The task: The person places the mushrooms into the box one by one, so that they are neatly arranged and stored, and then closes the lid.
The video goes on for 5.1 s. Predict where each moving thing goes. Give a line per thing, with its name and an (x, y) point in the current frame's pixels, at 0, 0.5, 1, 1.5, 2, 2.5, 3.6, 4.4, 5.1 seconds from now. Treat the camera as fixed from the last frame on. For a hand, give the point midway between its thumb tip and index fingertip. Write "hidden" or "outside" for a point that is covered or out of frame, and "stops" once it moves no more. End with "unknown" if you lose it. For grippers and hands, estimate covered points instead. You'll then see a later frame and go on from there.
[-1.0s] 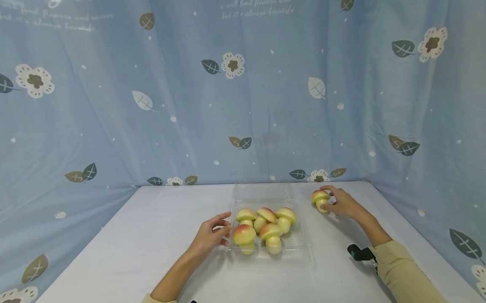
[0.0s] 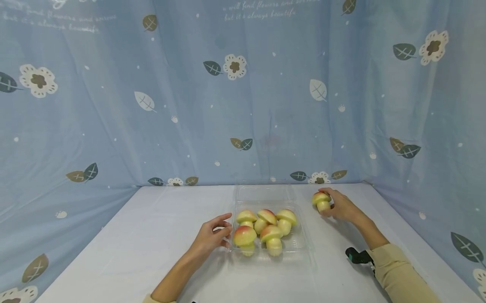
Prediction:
yellow toy mushroom with red-tipped cap: (322, 201) (322, 200) (321, 197) (315, 194) (309, 196) (303, 202) (292, 223) (285, 233) (286, 236)
right hand: (320, 203) (321, 202) (319, 198) (311, 196) (306, 200) (300, 206) (289, 228) (282, 237) (284, 238)

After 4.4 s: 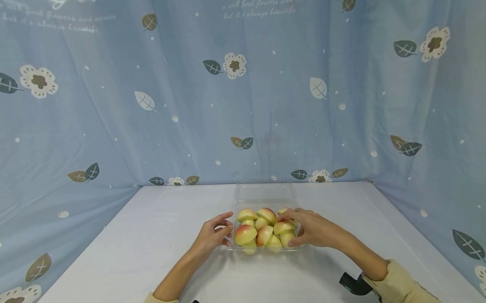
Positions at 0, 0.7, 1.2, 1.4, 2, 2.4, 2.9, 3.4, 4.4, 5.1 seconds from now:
clear plastic box with hinged lid: (267, 227) (267, 227) (267, 227) (267, 227) (267, 227) (267, 227) (267, 227) (267, 227) (268, 221) (267, 214)
right hand: (283, 236) (285, 237) (286, 232) (286, 228) (297, 215) (299, 212) (297, 202) (295, 195) (296, 187) (298, 183)

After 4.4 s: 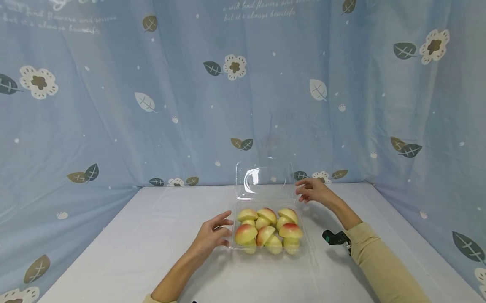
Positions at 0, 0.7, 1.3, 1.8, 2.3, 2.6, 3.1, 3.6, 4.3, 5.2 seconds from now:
yellow toy mushroom with red-tipped cap: (291, 236) (289, 228) (288, 223) stops
clear plastic box with hinged lid: (268, 222) (267, 215) stops
right hand: (296, 188) (297, 184) (298, 182) (299, 185) (303, 192) (303, 197) (304, 209) (304, 213) (302, 216) (302, 216)

